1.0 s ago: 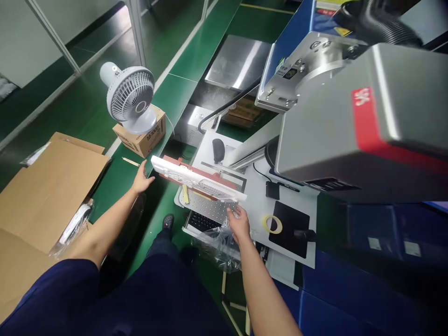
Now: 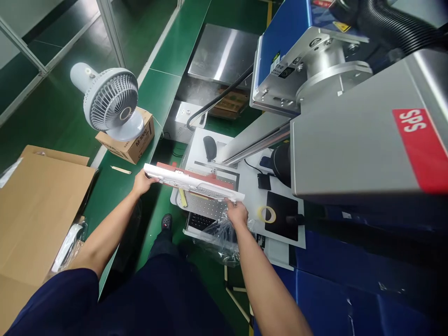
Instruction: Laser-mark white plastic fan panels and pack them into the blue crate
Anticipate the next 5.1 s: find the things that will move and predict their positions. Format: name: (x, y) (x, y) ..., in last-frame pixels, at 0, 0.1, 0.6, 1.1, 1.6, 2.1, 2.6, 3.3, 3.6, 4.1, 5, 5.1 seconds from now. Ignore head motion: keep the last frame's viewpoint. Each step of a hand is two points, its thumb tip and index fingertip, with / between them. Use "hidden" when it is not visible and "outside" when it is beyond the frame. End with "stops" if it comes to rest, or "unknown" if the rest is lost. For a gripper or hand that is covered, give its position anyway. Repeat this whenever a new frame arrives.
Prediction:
white plastic fan panel: (194, 185) (193, 185) (190, 203) (197, 244) outside outside outside hidden hidden hidden hidden hidden
clear plastic bag: (224, 239) (223, 239) (232, 260) (253, 304) outside outside outside hidden outside outside outside outside
left hand: (159, 180)/(152, 172) (159, 181)/(151, 173) (154, 193)/(146, 186) (144, 220)/(136, 205) (169, 316)/(156, 279) outside outside outside outside outside unknown
right hand: (225, 197)/(228, 201) (225, 197)/(228, 201) (228, 221)/(229, 226) (254, 264)/(251, 268) outside outside outside unknown

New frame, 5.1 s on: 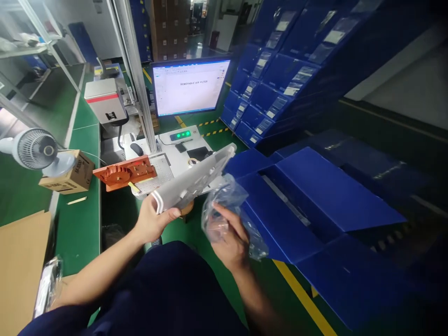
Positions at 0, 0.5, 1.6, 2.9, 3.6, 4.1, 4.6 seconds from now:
white plastic fan panel: (196, 179) (205, 185) (199, 184) (160, 207) (174, 219) (187, 224) (201, 215)
clear plastic bag: (227, 217) (199, 234) (207, 243) hidden (221, 220) (234, 213) (266, 209)
left hand: (182, 209)/(176, 193) (186, 213)/(183, 197) (185, 213)/(178, 203) (126, 251)/(114, 243) (144, 251)/(140, 241) (151, 253)/(146, 245) (169, 234)/(167, 225)
right hand: (213, 218)/(210, 227) (196, 230)/(185, 235) (210, 221)/(213, 214) unknown

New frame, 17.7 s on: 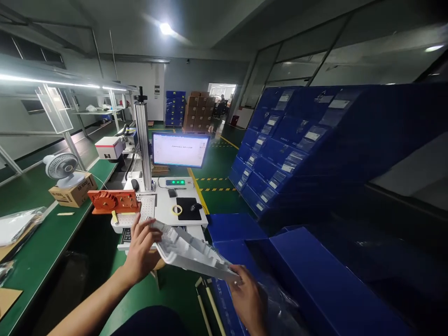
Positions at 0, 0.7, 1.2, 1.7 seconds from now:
white plastic fan panel: (193, 252) (181, 248) (164, 252) (131, 211)
clear plastic bag: (280, 303) (226, 307) (197, 284) (166, 235)
left hand: (169, 251)/(164, 243) (136, 262)/(115, 255) (112, 255)/(99, 256) (96, 210)/(90, 211)
right hand: (228, 275)/(226, 270) (233, 268)/(234, 266) (190, 250)/(199, 255) (150, 214)/(158, 219)

